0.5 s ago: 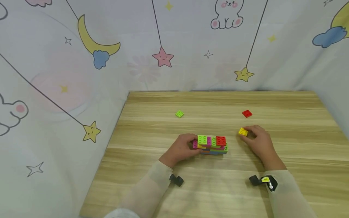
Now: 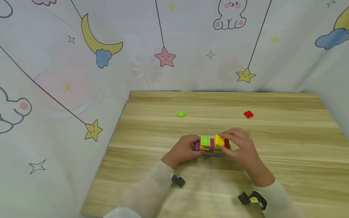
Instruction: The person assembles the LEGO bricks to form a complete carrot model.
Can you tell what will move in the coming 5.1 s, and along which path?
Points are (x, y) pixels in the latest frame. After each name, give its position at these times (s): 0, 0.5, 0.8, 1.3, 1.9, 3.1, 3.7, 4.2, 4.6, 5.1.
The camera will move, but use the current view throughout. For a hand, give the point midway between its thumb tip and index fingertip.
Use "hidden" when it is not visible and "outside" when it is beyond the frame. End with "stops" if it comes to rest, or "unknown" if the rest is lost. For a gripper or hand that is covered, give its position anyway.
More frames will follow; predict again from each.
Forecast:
red square LEGO plate: (249, 114) (249, 114) (249, 114) (249, 114) (249, 114) (247, 117) (229, 138) (229, 141) stops
right hand: (215, 141) (209, 142) (209, 143) (208, 145) (227, 127) (241, 116) (225, 139) (224, 144) (224, 144) (219, 141)

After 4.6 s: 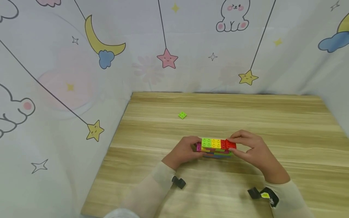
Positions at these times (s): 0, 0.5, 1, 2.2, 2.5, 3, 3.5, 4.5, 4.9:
red square LEGO plate: (231, 144) (230, 143) (230, 143) (230, 142) (230, 142) (231, 142) (231, 142) (231, 143) (229, 137)
lime green square LEGO plate: (183, 115) (183, 115) (183, 115) (184, 116) (193, 127) (201, 142) (202, 143) (202, 143) (202, 137)
left hand: (202, 149) (202, 150) (191, 131) (183, 116) (192, 128) (200, 143) (201, 145) (196, 149) (195, 146)
right hand: (225, 146) (221, 143) (216, 149) (216, 148) (216, 149) (216, 149) (216, 149) (222, 149) (223, 146)

